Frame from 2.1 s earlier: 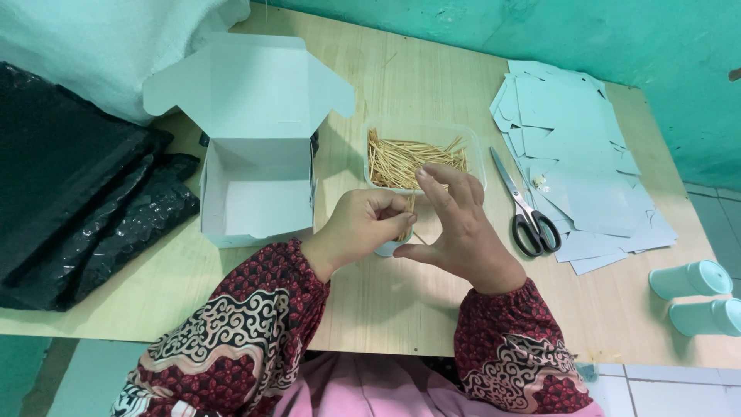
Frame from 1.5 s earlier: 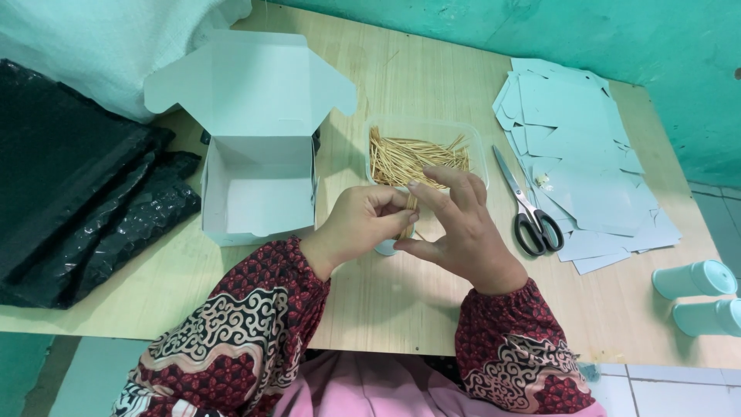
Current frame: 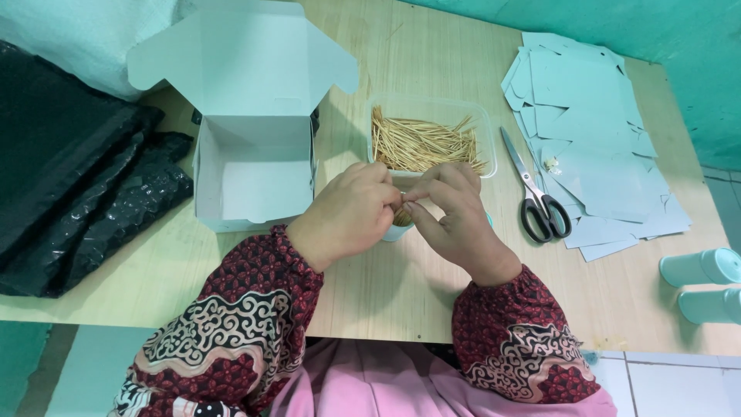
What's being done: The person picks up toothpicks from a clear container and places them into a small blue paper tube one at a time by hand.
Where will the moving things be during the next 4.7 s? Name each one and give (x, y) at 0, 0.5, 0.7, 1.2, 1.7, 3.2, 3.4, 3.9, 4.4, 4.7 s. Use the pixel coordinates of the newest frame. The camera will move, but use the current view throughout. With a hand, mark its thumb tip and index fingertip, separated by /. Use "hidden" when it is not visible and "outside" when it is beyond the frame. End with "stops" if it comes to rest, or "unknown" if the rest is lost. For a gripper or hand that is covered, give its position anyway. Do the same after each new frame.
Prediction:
small bunch of wooden toothpicks: hidden hidden hidden hidden hidden hidden (449, 126) (462, 122) (435, 177) (435, 180)
left hand: (388, 204)/(390, 215) (381, 191)/(393, 196) (382, 191)/(392, 199) (392, 180)/(401, 185) (415, 139)/(417, 136) (421, 126)/(423, 138) (422, 124)/(424, 136) (442, 126)/(436, 135) (437, 181)/(439, 176) (439, 191)/(442, 191)
right hand: (405, 203)/(407, 199) (400, 208)/(401, 201) (409, 201)/(403, 198) (449, 163)/(438, 161) (444, 138)/(444, 134) (446, 134)/(448, 132) (444, 128)/(449, 128) (454, 127)/(458, 124) (406, 211)/(450, 133) (407, 209)/(440, 145)

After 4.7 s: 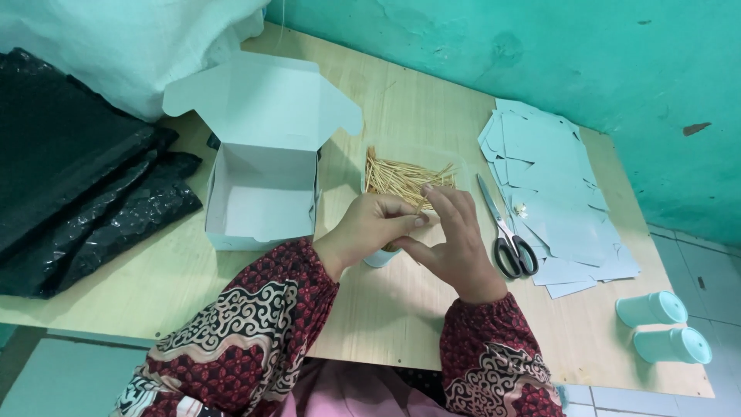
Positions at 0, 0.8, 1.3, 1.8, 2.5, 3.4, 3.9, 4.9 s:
single wooden toothpick: (411, 260) (411, 260) (411, 260) (411, 260) hidden hidden (427, 239) hidden
small bunch of wooden toothpicks: (420, 215) (421, 225) (419, 226) (409, 223) (382, 236) hidden hidden hidden
left hand: (423, 226)/(426, 225) (433, 239)/(432, 246) (424, 244)/(414, 255) (403, 225)/(417, 219) (371, 219)/(377, 228) (375, 221)/(383, 224) (380, 201)/(389, 201) (379, 176)/(392, 176)
right hand: (394, 239)/(426, 185) (394, 253)/(428, 196) (405, 271)/(439, 187) (422, 220)/(424, 216) (387, 234)/(384, 228) (409, 246)/(416, 258) (434, 244)/(441, 248) (394, 184)/(397, 180)

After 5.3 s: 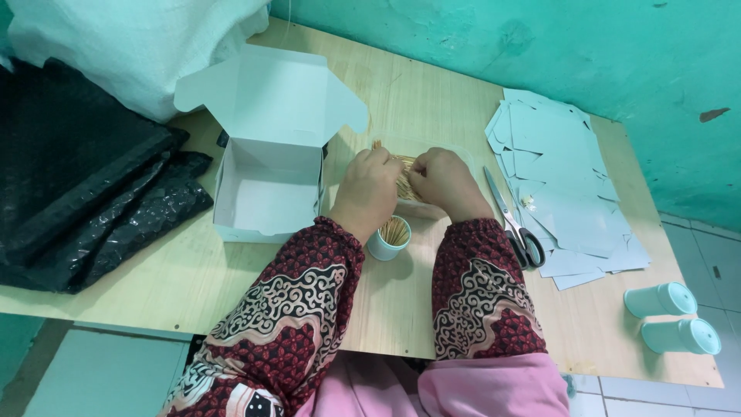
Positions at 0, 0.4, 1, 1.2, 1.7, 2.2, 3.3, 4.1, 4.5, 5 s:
small bunch of wooden toothpicks: hidden hidden (425, 152) (417, 149) (411, 140) (408, 143) (416, 217) (419, 218) (410, 225) (397, 222)
left hand: (388, 170)/(400, 171) (400, 168)/(405, 164) (431, 157)/(436, 159) (423, 149)/(429, 159) (414, 145)/(423, 145) (415, 143)/(424, 142) (424, 226)/(425, 226) (416, 234)/(410, 241) (416, 230)/(425, 229) (382, 220)/(393, 221)
right hand: (410, 174)/(413, 172) (432, 168)/(431, 168) (433, 168)/(429, 170) (428, 169)/(427, 170) (437, 165)/(434, 161) (443, 170)/(438, 176) (400, 249)/(419, 189) (432, 222)/(428, 200) (420, 217)/(421, 212) (404, 211)/(405, 211)

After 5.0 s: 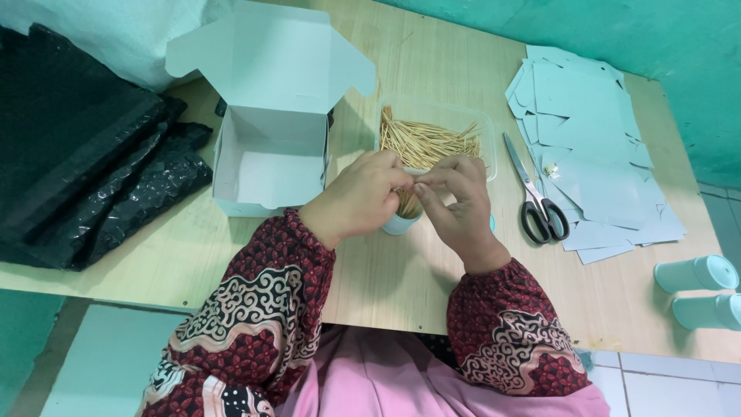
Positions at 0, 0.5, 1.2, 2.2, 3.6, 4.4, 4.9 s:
left hand: (393, 192)/(405, 194) (389, 195)/(399, 200) (387, 185)/(400, 190) (389, 193)/(400, 197) (419, 124)/(418, 133) (443, 120)/(441, 127) (429, 128)/(432, 110)
right hand: (416, 182)/(417, 181) (407, 190)/(413, 189) (420, 188)/(411, 183) (434, 190)/(411, 196) (453, 145)/(453, 148) (466, 139)/(471, 138) (452, 141)/(450, 142)

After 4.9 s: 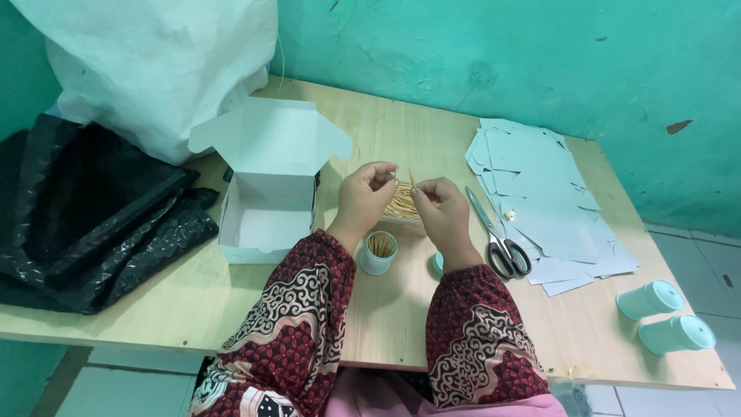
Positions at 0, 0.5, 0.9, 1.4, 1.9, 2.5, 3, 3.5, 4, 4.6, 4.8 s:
small bunch of wooden toothpicks: (394, 174) (402, 189) (394, 196) (399, 221) (391, 229) (377, 230) (383, 232) (382, 237) hidden hidden hidden
left hand: (394, 182)/(396, 169) (403, 191)/(401, 182) (401, 197)/(401, 190) (403, 229)/(403, 222) (397, 235)/(396, 227) (400, 234)/(399, 227) (369, 232)/(384, 230) (365, 235)/(381, 235) (364, 227)/(383, 228) stops
right hand: (415, 192)/(413, 193) (401, 202)/(399, 201) (391, 212)/(394, 214) (383, 248)/(403, 187) (368, 259)/(391, 203) (398, 221)/(398, 218) (392, 220)/(393, 221) (388, 227)/(389, 225) (390, 231)/(389, 228) (404, 226)/(393, 227) (400, 237)/(393, 235)

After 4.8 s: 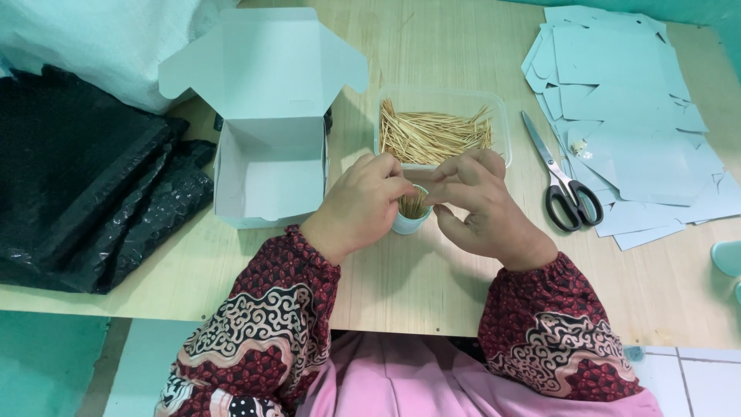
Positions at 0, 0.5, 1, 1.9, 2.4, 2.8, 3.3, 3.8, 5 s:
left hand: (395, 192)/(412, 194) (391, 192)/(409, 190) (407, 166)/(425, 166) (421, 115)/(422, 122) (420, 109)/(418, 126) (418, 118)/(416, 131) (421, 118)/(417, 127) (436, 103)/(443, 109) (443, 105)/(451, 103)
right hand: (437, 203)/(427, 203) (453, 191)/(430, 197) (469, 158)/(455, 159) (453, 142)/(459, 138) (455, 139)/(459, 137) (461, 142)/(464, 138) (456, 142)/(461, 140) (473, 128)/(474, 126) (458, 124)/(458, 124)

